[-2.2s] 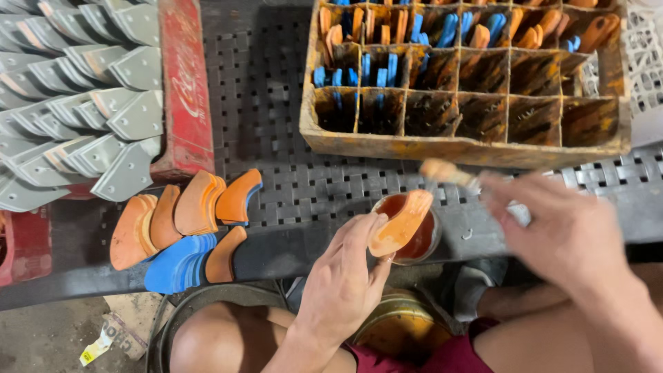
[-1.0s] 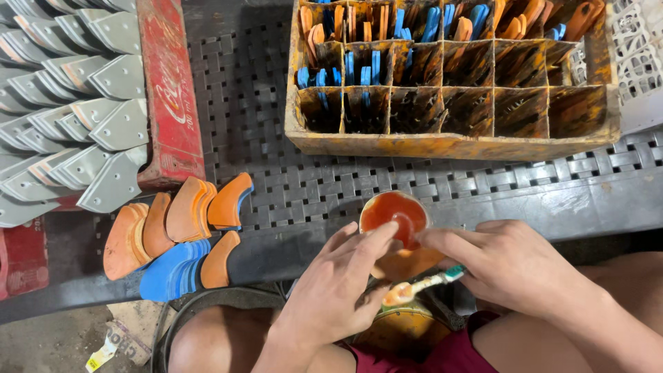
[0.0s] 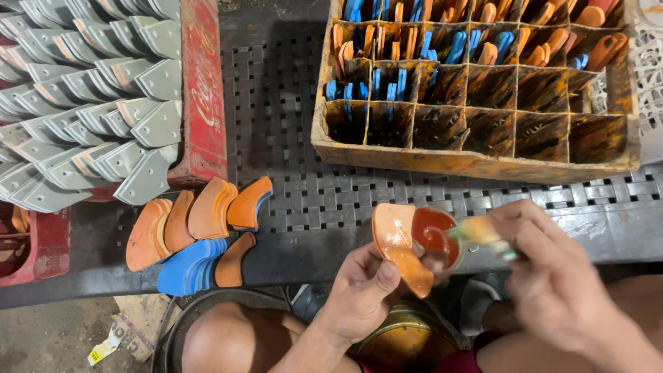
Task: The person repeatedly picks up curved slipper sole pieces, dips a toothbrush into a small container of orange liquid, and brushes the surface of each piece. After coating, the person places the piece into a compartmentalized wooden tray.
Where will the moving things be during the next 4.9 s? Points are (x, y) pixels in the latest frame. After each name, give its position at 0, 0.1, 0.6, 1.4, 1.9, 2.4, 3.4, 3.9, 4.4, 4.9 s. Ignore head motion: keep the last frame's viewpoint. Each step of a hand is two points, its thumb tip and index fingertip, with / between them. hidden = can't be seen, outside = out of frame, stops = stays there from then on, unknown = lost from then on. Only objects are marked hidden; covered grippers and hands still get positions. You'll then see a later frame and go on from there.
green and white toothbrush: (495, 242) (482, 241) (453, 251) (487, 211) (492, 212) (468, 213) (467, 205) (504, 179) (534, 175) (491, 233)
curved orange sole piece: (400, 249) (403, 254) (414, 266) (401, 257) (404, 233) (399, 223) (412, 233) (407, 230) (396, 222) (389, 223)
left hand: (389, 266)/(416, 250) (388, 269)/(420, 261) (398, 289)/(433, 285) (387, 282)/(418, 270) (409, 261)/(394, 234) (394, 252)/(377, 225) (397, 264)/(387, 232) (397, 257)/(383, 228) (396, 248)/(373, 218) (399, 255)/(412, 226)
right hand: (521, 247)/(489, 229) (507, 256)/(492, 245) (467, 267)/(465, 251) (489, 223)/(495, 211) (502, 226)/(511, 209) (473, 223)/(491, 214) (479, 221)/(498, 209) (512, 196)/(518, 175) (488, 250)/(534, 168) (419, 274)/(432, 254)

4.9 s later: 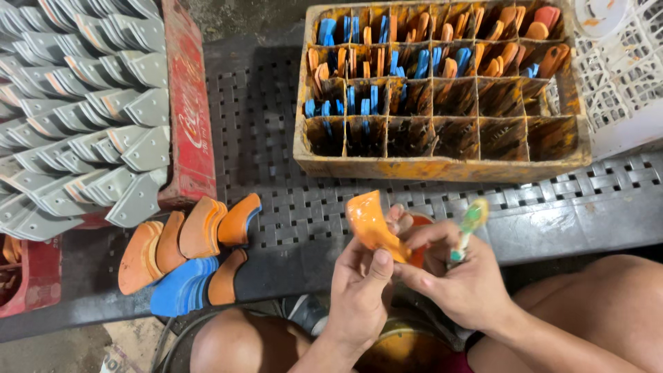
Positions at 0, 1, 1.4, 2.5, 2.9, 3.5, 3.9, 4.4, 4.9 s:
green and white toothbrush: (467, 231) (511, 18) (403, 69) (409, 85) (423, 48) (480, 47) outside (568, 184) (480, 227)
curved orange sole piece: (373, 226) (442, 84) (435, 89) (420, 99) (425, 89) (418, 98) stops
left hand: (383, 254)/(394, 228) (424, 281)/(427, 258) (427, 297)/(428, 278) (429, 303)/(429, 290) (431, 305)/(428, 292) (429, 308)/(424, 291) (441, 331)/(439, 322) (588, 283)/(570, 298) (461, 361)/(456, 358)
right hand: (404, 274)/(415, 254) (461, 80)/(474, 60) (421, 105)/(430, 93) (443, 96)/(423, 77) (436, 81)/(438, 73) (471, 95)/(489, 74) (624, 133)/(634, 114) (614, 211)/(615, 191) (466, 260)/(472, 266)

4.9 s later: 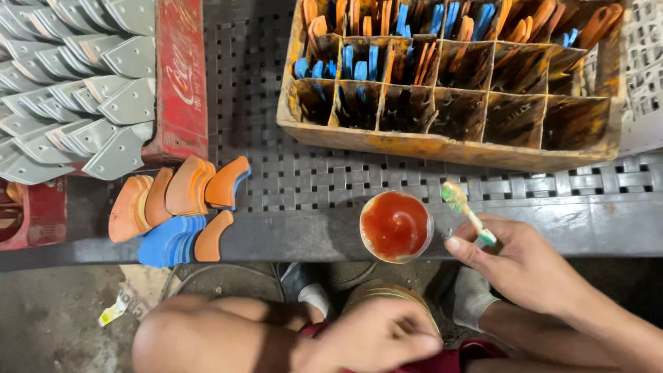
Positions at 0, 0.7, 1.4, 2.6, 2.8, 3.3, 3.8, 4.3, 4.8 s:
green and white toothbrush: (468, 213) (460, 194) (500, 199) (516, 213) (508, 207) (467, 219) (526, 196) (455, 210) (491, 220)
curved orange sole piece: (126, 210) (126, 210) (126, 210) (107, 205) (91, 206) (384, 263) (406, 247) (399, 238) (423, 260)
left hand: (427, 348)/(424, 343) (349, 323)/(322, 312) (212, 205)/(197, 192) (111, 219)/(98, 220) (99, 221)/(78, 220) (353, 288)/(328, 264) (384, 264)/(386, 258) (391, 249)/(378, 241) (415, 297)/(408, 265)
right hand: (448, 247)/(456, 254) (444, 232)/(457, 235) (468, 248)/(467, 234) (503, 237)/(504, 225) (499, 235)/(500, 222) (412, 260)/(413, 242) (453, 226)/(457, 210) (403, 236)/(417, 199) (440, 243)/(429, 219)

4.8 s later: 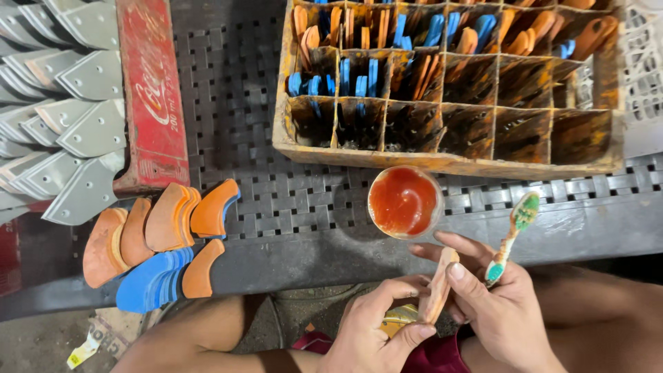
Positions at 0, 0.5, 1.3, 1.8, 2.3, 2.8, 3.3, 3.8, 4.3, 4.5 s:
green and white toothbrush: (510, 240) (510, 260) (422, 198) (417, 229) (418, 249) (470, 238) (440, 270) (443, 260) (532, 198) (548, 218)
curved orange sole piece: (438, 285) (437, 298) (338, 246) (335, 249) (331, 245) (315, 242) (364, 256) (385, 272) (390, 275) (426, 223)
left hand: (437, 332)/(425, 293) (431, 351)/(419, 309) (356, 298)/(333, 268) (351, 294)/(332, 267) (350, 286)/(331, 261) (334, 286)/(311, 251) (347, 289)/(352, 251) (361, 309)/(370, 266) (401, 326)/(387, 272) (417, 274)/(402, 216)
right hand: (456, 266)/(441, 238) (456, 283)/(443, 249) (440, 225)/(446, 200) (430, 237)/(433, 220) (429, 264)/(435, 246) (513, 269)/(491, 261) (464, 289)/(456, 266) (454, 262)/(449, 241) (534, 216)/(548, 191) (567, 239)/(573, 209)

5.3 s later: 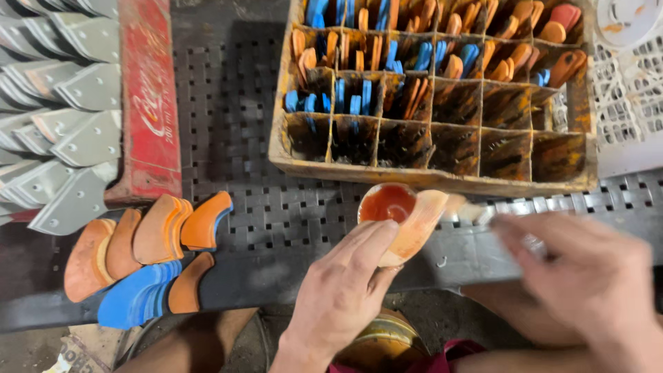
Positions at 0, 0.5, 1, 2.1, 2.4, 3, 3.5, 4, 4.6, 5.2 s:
green and white toothbrush: (489, 219) (488, 239) (494, 326) (501, 280) (482, 244) (458, 273) (488, 228) (510, 246) (468, 272) (466, 271)
curved orange sole piece: (415, 227) (424, 243) (414, 259) (404, 250) (396, 261) (414, 283) (404, 280) (407, 251) (418, 256) (418, 263)
left hand: (401, 269)/(387, 225) (401, 278)/(401, 237) (378, 300)/(407, 232) (405, 288)/(422, 246) (391, 285)/(418, 258) (399, 311)/(430, 301) (391, 309)/(424, 291) (409, 278)/(389, 249) (399, 281)/(388, 250) (399, 290)/(390, 257)
right hand: (500, 237)/(505, 222) (507, 240)/(510, 229) (473, 302)/(464, 283) (436, 296)/(460, 286) (466, 295)/(486, 246) (471, 279)/(467, 257) (494, 254)/(499, 237) (521, 260)/(532, 235) (478, 278)/(489, 256) (473, 273)/(484, 255)

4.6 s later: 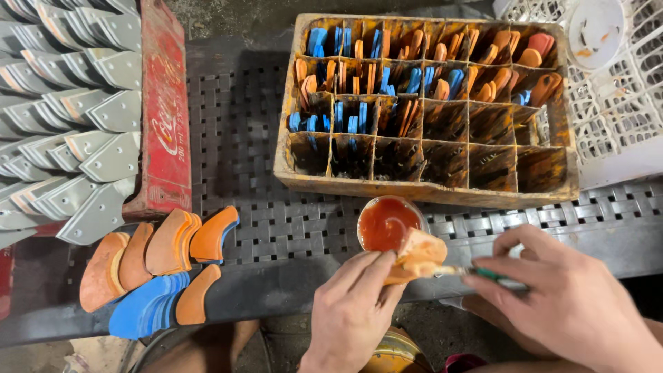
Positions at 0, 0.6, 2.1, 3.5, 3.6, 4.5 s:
green and white toothbrush: (464, 271) (462, 271) (512, 283) (390, 94) (391, 90) (396, 75)
curved orange sole piece: (415, 257) (416, 263) (373, 263) hidden hidden (396, 124)
left hand: (400, 281)/(388, 251) (399, 290)/(390, 258) (378, 303)/(391, 239) (431, 291)/(442, 287) stops
right hand: (473, 277)/(483, 256) (468, 272)/(477, 254) (420, 308)/(426, 262) (390, 131)/(398, 113) (387, 130)/(397, 113) (400, 122)/(407, 110)

